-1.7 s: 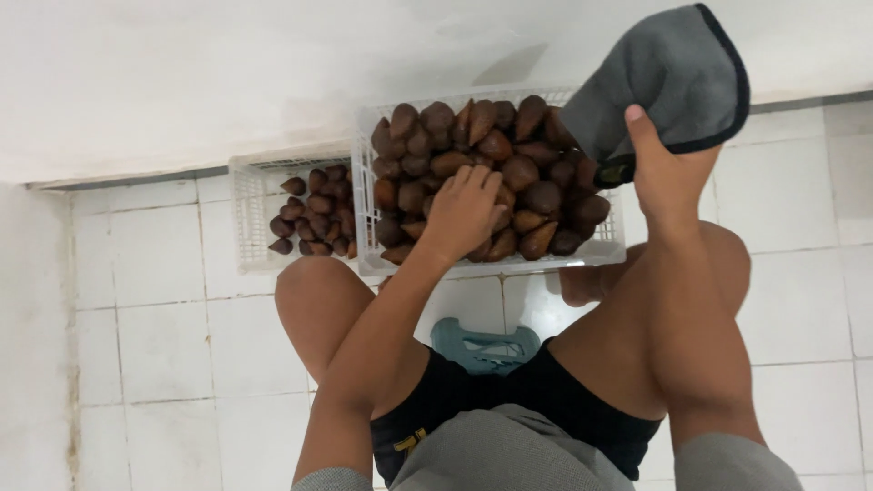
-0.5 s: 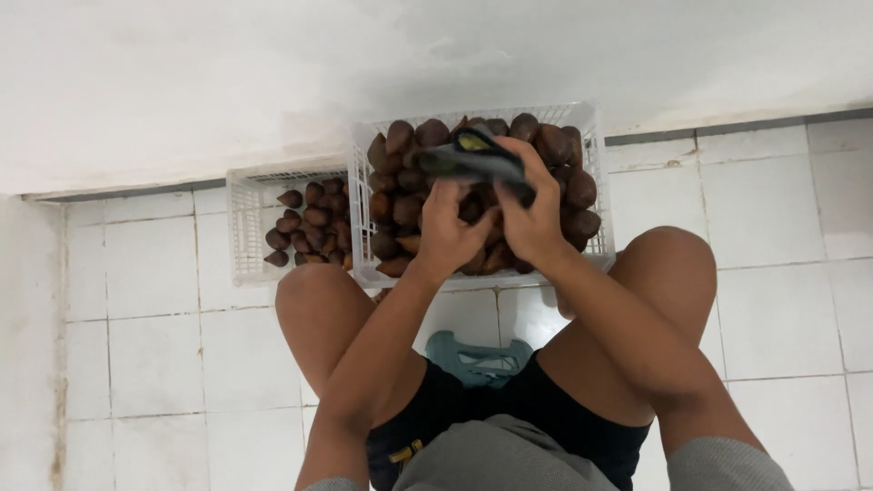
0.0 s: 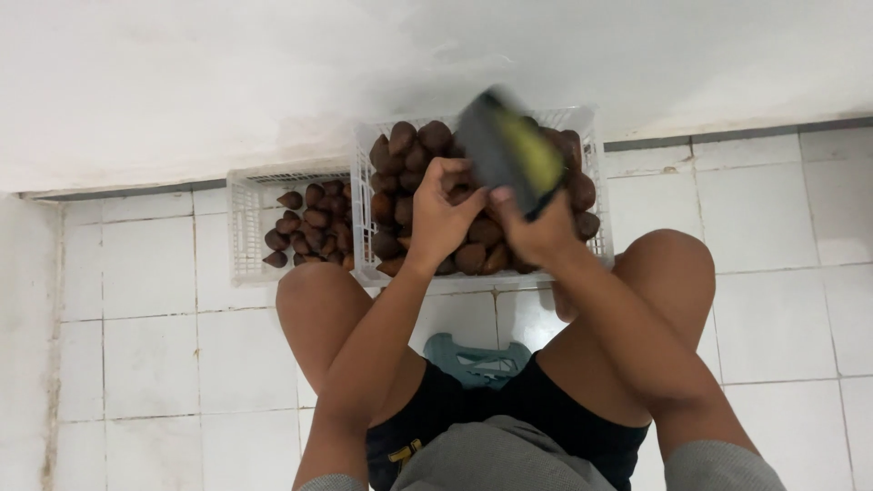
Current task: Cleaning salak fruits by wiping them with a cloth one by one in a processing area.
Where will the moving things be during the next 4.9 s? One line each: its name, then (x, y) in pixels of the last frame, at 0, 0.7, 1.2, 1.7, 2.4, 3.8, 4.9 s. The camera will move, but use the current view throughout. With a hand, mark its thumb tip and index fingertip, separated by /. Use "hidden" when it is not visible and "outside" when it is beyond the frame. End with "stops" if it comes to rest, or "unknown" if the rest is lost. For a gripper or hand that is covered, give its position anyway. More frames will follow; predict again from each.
gray and yellow cloth: (510, 150) (507, 143) (506, 140) (487, 147) (464, 180) (513, 140) (488, 187)
dark brown salak fruit: (465, 194) (477, 190) (487, 187) (483, 194) hidden (471, 175) hidden
left hand: (489, 191)/(470, 170) (475, 171)/(461, 168) (500, 201)/(482, 175) (494, 203)/(487, 185) (483, 201)/(467, 182) (486, 189)/(461, 153) (471, 198)/(479, 180)
right hand: (484, 189)/(515, 155) (481, 177)/(503, 140) (513, 127)/(511, 135) (499, 162)/(488, 163) (467, 202)/(478, 144) (501, 173)/(513, 144) (479, 210)/(479, 179)

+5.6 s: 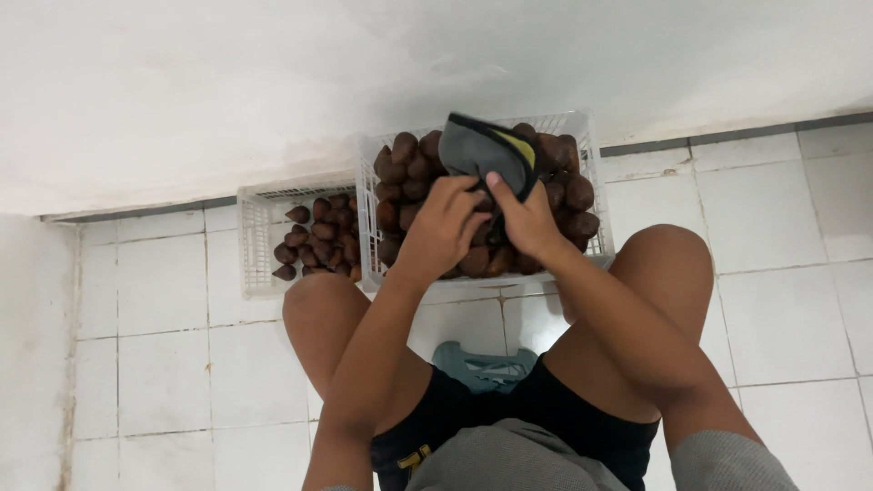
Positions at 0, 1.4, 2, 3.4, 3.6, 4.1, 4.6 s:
gray and yellow cloth: (488, 154) (494, 168) (535, 154) (525, 149) (540, 141) (500, 154) (530, 147)
dark brown salak fruit: (482, 200) (466, 203) (480, 180) (474, 180) (468, 177) (483, 193) (487, 184)
left hand: (485, 208)/(483, 196) (497, 209)/(476, 175) (485, 197)/(471, 160) (469, 188)/(457, 168) (459, 177)/(458, 152) (493, 207)/(480, 177) (481, 196)/(474, 172)
right hand: (488, 176)/(484, 166) (496, 191)/(497, 174) (514, 192)/(541, 153) (537, 137)/(530, 136) (557, 154)/(564, 137) (499, 166)/(498, 156) (532, 160)/(522, 148)

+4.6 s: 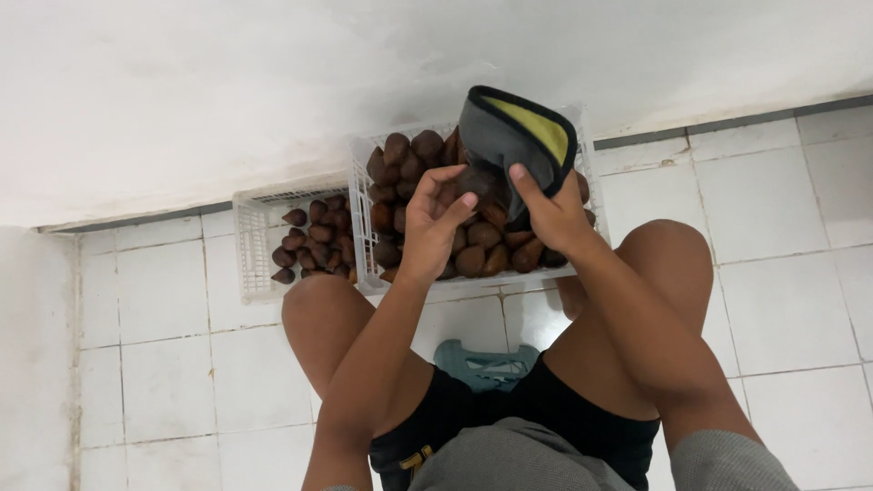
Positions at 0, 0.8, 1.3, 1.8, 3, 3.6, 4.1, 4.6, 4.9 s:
gray and yellow cloth: (518, 145) (481, 175) (495, 154) (499, 156) (504, 163) (511, 158) (507, 159) (505, 153) (513, 146)
dark brown salak fruit: (477, 183) (466, 203) (475, 194) (481, 193) (483, 191) (466, 178) (460, 180) (448, 169) (453, 171)
left hand: (472, 195)/(464, 172) (486, 207)/(470, 173) (488, 206)/(475, 171) (490, 206)/(479, 171) (489, 206)/(477, 170) (448, 181)/(458, 152) (439, 179)/(447, 160) (424, 172)/(422, 162) (432, 176)/(434, 148)
right hand: (521, 158)/(511, 146) (490, 186)/(479, 167) (497, 182)/(494, 155) (509, 147)/(504, 147) (519, 143)/(496, 149) (524, 148)/(520, 143) (518, 150)/(517, 143) (509, 164)/(513, 142) (512, 161)/(517, 134)

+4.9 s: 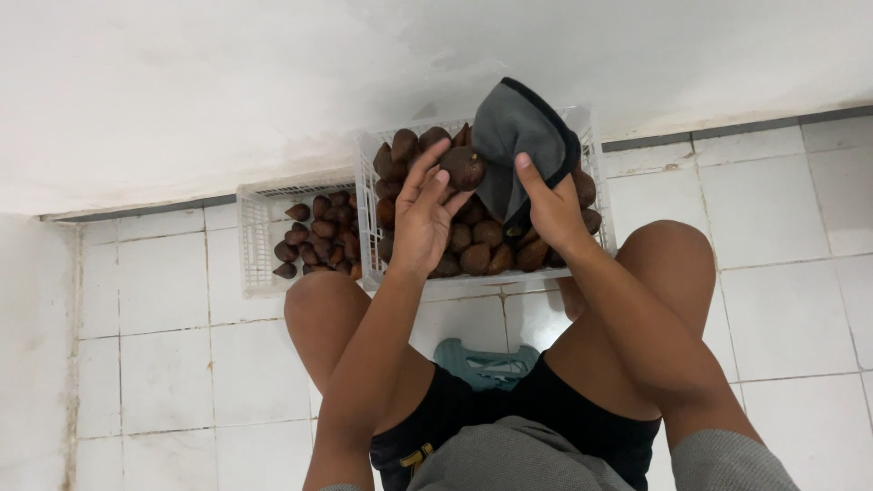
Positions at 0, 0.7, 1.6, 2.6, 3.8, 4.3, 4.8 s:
gray and yellow cloth: (522, 145) (534, 137) (525, 139) (536, 137) (505, 145) (537, 126) (475, 165)
dark brown salak fruit: (462, 168) (495, 193) (492, 195) (476, 180) (473, 182) (469, 178) (459, 195)
left hand: (442, 172)/(445, 144) (494, 212)/(477, 175) (493, 210)/(480, 177) (464, 182)/(466, 160) (464, 182)/(464, 163) (459, 179)/(458, 159) (481, 197)/(465, 168)
right hand: (522, 159)/(527, 133) (544, 139)/(547, 129) (535, 168)/(531, 143) (537, 175)/(536, 149) (519, 158)/(515, 157) (569, 109)/(546, 105) (489, 178)/(478, 157)

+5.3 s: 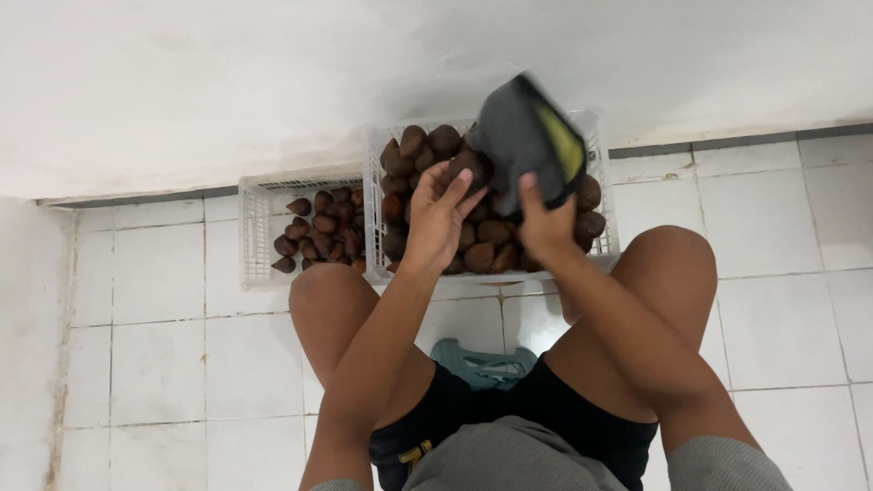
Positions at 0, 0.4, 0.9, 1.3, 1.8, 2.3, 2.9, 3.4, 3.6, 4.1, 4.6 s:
gray and yellow cloth: (529, 143) (521, 133) (491, 170) (531, 136) (515, 160) (529, 145) (522, 148) (533, 150) (520, 154) (376, 202) (325, 258)
dark brown salak fruit: (471, 170) (492, 184) (471, 198) (497, 188) (491, 193) (493, 187) (498, 199) (458, 191) (438, 190) (339, 228) (306, 259)
left hand: (468, 173)/(459, 164) (490, 189)/(484, 159) (496, 198)/(483, 170) (486, 196)/(491, 158) (485, 198)/(484, 164) (484, 192)/(487, 158) (491, 205)/(498, 164) (447, 178)/(457, 157) (431, 185)/(433, 158) (328, 204)/(334, 193) (151, 285)/(130, 247)
right hand: (522, 177)/(539, 163) (536, 134)/(532, 128) (498, 186)/(494, 170) (551, 141)/(543, 130) (514, 185)/(516, 150) (543, 155)/(539, 133) (536, 148)/(530, 142) (551, 143)/(551, 133) (522, 150)/(534, 143) (374, 189)/(355, 195) (306, 243)/(320, 251)

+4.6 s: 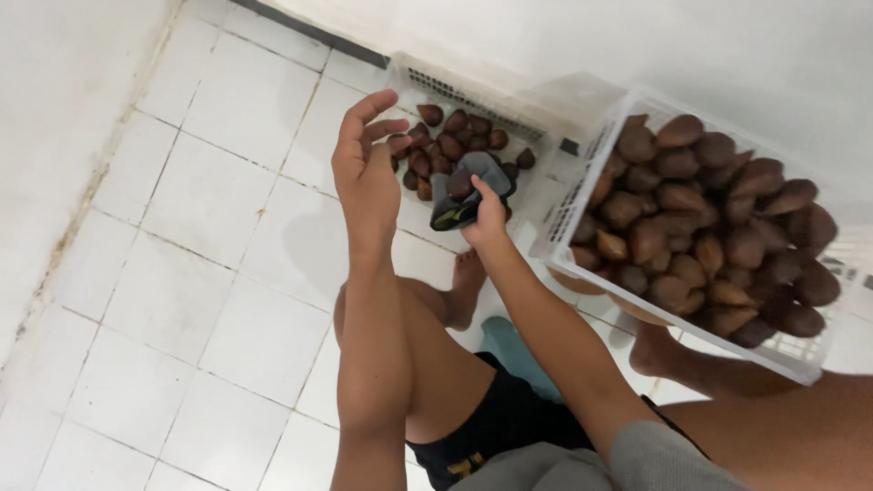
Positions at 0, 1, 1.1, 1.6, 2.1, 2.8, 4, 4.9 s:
gray and yellow cloth: (473, 192) (445, 177) (441, 174) (585, 196) outside outside (834, 221) (810, 217)
dark brown salak fruit: (460, 184) hidden hidden hidden (424, 182) stops
brown salak fruit: (679, 132) (679, 132) (679, 132) (679, 132) (679, 132) (684, 125) hidden (832, 227)
left hand: (378, 150)/(390, 97) (379, 85)/(382, 58) (374, 71)/(385, 54) (484, 63)/(475, 60) (706, 140)/(703, 132) (691, 145)/(689, 119) (757, 227)/(786, 193) (825, 235)/(841, 209)
right hand: (471, 169)/(465, 181) (437, 172)/(454, 184) (436, 168)/(451, 182) (584, 218)/(605, 190) outside outside (826, 273)/(863, 196) (834, 215)/(816, 202)

